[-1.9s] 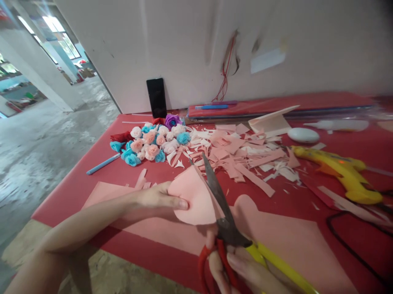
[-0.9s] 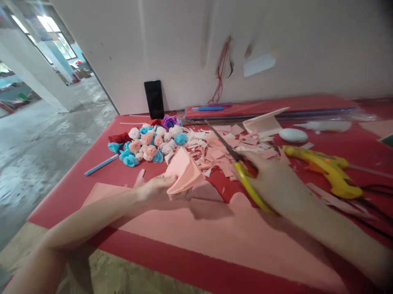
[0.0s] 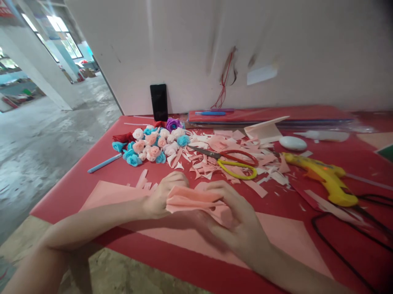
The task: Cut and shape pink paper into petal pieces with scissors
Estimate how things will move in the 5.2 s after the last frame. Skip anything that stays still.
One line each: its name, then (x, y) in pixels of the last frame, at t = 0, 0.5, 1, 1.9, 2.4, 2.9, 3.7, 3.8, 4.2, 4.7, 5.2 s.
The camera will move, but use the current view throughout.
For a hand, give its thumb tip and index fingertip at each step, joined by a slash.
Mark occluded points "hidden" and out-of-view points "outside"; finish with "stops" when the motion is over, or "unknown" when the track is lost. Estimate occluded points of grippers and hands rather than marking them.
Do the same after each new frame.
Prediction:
petal-shaped pink paper stack: (193, 198) (207, 210) (209, 217) (214, 227) (212, 229) (213, 227) (217, 226) (216, 225) (213, 218) (243, 166) (222, 154)
left hand: (195, 204)/(188, 203) (201, 207)/(197, 200) (206, 219)/(208, 200) (209, 226)/(205, 234) unknown
right hand: (200, 210)/(201, 204) (216, 211)/(211, 210) (208, 219)/(198, 218) (198, 226)/(203, 229) (206, 222)/(196, 219) (208, 223)/(198, 218) (216, 212)/(201, 210) (217, 203)/(202, 195) (209, 201)/(201, 191) (257, 160)/(258, 158) (231, 148)/(220, 147)

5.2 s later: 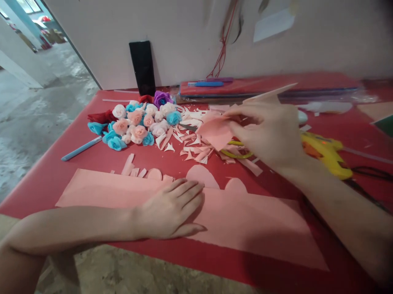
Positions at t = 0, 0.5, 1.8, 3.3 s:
petal-shaped pink paper stack: (218, 131) (236, 142) (210, 172) (203, 183)
left hand: (206, 232)/(202, 196) (205, 227)/(202, 197) (197, 215)/(201, 203) (196, 213)/(200, 198)
right hand: (230, 122)/(216, 122) (253, 133)/(244, 132) (213, 160)/(210, 160) (202, 175)/(200, 181)

